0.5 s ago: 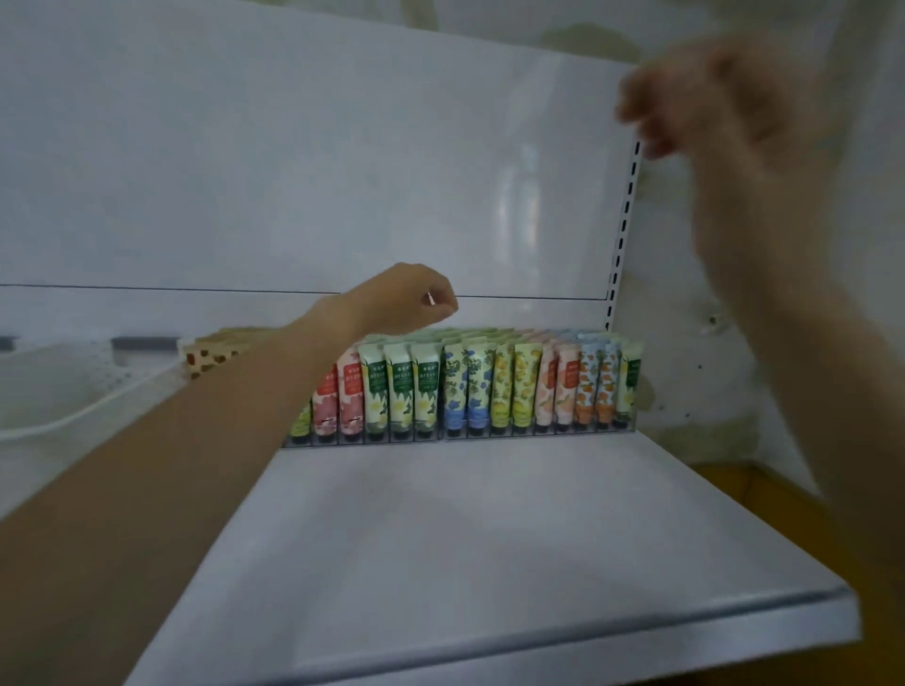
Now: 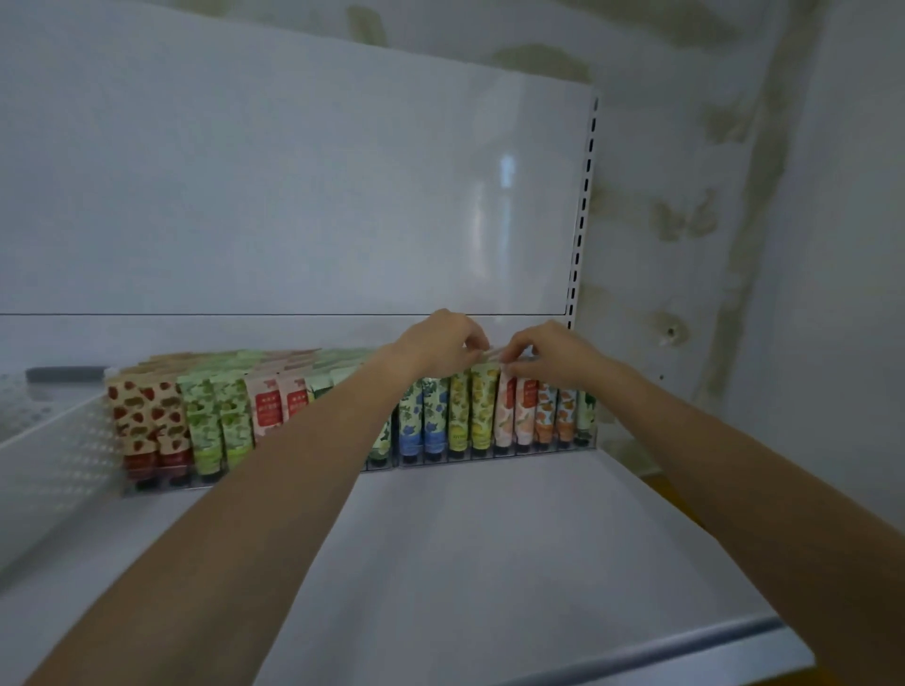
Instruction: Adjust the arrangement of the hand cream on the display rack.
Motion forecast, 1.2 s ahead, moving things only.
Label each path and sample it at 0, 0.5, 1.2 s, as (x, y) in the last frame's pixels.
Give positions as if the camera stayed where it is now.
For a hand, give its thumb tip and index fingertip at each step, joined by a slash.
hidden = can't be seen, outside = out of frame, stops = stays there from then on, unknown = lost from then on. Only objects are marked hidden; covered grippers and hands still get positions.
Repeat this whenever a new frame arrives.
left hand: (483, 348)/(486, 348) (469, 351)/(474, 352) (437, 366)/(444, 359)
right hand: (501, 369)/(502, 366) (487, 354)/(482, 354) (454, 366)/(461, 364)

